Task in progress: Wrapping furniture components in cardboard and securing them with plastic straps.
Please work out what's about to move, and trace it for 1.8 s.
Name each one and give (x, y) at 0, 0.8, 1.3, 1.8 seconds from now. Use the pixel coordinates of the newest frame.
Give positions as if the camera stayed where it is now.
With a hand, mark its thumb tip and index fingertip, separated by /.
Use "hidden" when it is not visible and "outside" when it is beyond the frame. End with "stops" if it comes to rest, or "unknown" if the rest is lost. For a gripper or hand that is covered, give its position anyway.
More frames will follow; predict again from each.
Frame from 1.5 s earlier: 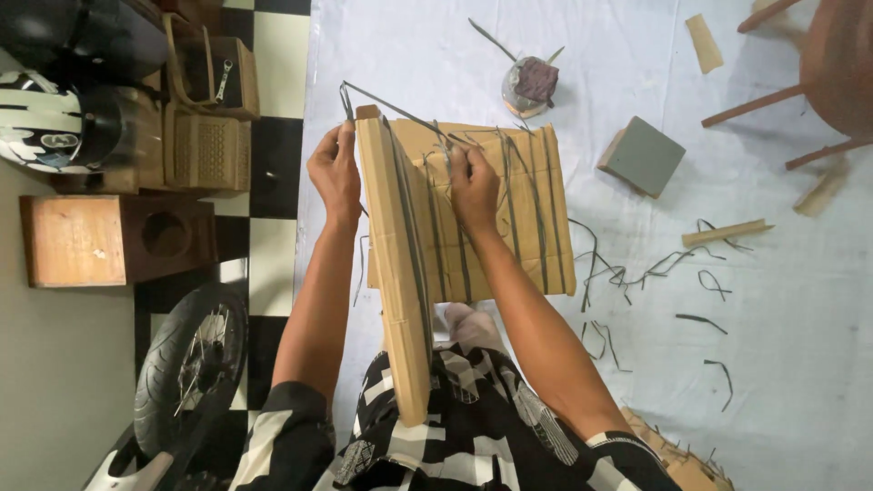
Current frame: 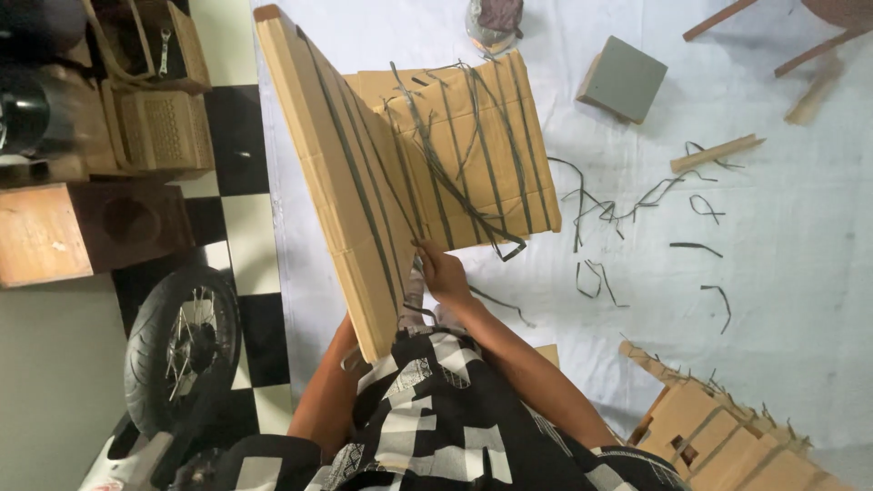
black plastic strap: (408, 225) (417, 289) (410, 304) (405, 300)
left hand: (359, 261)/(364, 253) (368, 286)/(381, 293) (371, 304)/(384, 308) (392, 315)/(397, 312)
right hand: (419, 250)/(413, 242) (441, 332)/(434, 324) (430, 351)/(423, 337) (423, 355)/(417, 340)

